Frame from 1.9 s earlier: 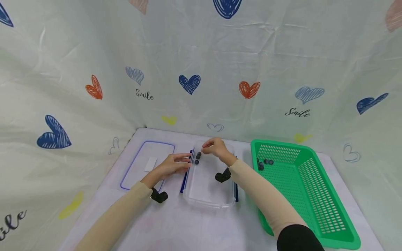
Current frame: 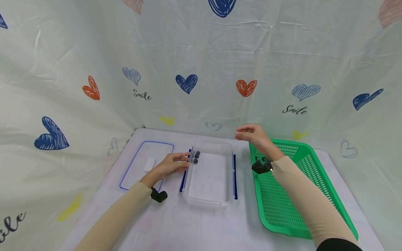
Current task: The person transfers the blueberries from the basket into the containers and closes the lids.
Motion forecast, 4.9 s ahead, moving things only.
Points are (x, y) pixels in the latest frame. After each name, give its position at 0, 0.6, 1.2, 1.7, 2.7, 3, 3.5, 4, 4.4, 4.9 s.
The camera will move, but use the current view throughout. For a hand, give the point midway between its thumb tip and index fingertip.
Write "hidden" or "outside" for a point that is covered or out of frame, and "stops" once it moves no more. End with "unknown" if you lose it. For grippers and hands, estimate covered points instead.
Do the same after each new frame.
right hand: (236, 132) (253, 134) (263, 144) (265, 153) (262, 163) (261, 166) (260, 166) (261, 167) (262, 167) (264, 164)

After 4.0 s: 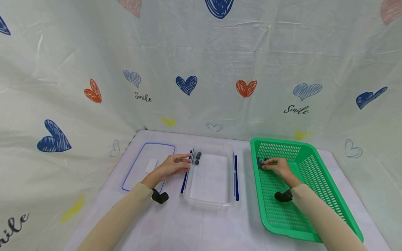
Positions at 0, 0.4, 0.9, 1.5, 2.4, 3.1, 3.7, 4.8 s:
blueberry: (261, 166) (263, 166) (265, 164) (270, 157) (268, 145) (255, 139) (244, 138) (215, 144)
right hand: (262, 167) (263, 167) (266, 165) (270, 157) (270, 146) (256, 139) (245, 138) (216, 145)

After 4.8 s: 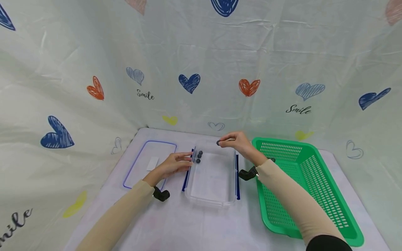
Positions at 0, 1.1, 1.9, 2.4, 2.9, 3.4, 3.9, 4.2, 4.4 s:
blueberry: (218, 143) (204, 153) (199, 161) (208, 173) stops
right hand: (218, 143) (202, 154) (197, 161) (200, 156) (206, 149) (217, 146) (229, 142) (237, 141) (242, 141)

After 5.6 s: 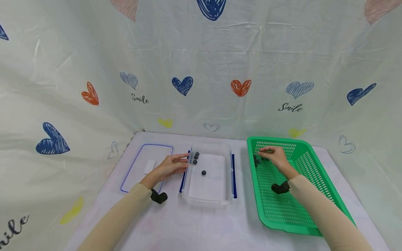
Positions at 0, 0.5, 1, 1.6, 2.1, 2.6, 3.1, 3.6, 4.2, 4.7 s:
blueberry: (258, 161) (258, 161) (258, 161) (258, 161) (259, 161) (264, 155) (265, 147) (263, 140) (251, 135) (240, 133)
right hand: (259, 153) (260, 158) (259, 161) (258, 162) (260, 161) (264, 154) (266, 146) (263, 139) (252, 134) (240, 133)

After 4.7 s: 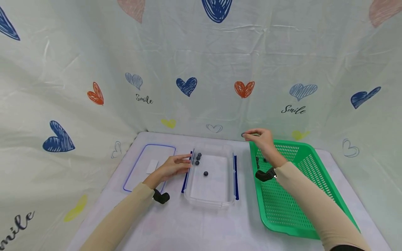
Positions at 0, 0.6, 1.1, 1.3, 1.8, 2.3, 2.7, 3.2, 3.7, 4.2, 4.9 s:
blueberry: (243, 135) (230, 134) (221, 138) (218, 140) (213, 146) (210, 150) (207, 152) (205, 155) (200, 170) stops
right hand: (243, 134) (230, 134) (221, 138) (218, 141) (213, 146) (210, 150) (208, 153) (205, 155) (205, 153) (210, 147) (227, 140)

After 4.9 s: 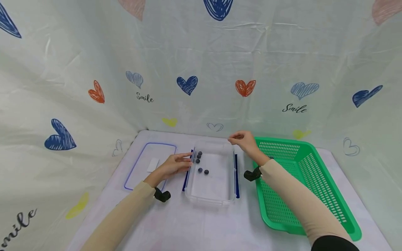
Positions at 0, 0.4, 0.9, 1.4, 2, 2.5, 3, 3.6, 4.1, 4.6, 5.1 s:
right hand: (228, 139) (240, 137) (254, 139) (264, 144) (270, 152) (272, 155) (273, 158) (271, 159) (271, 159) (270, 157) (269, 156)

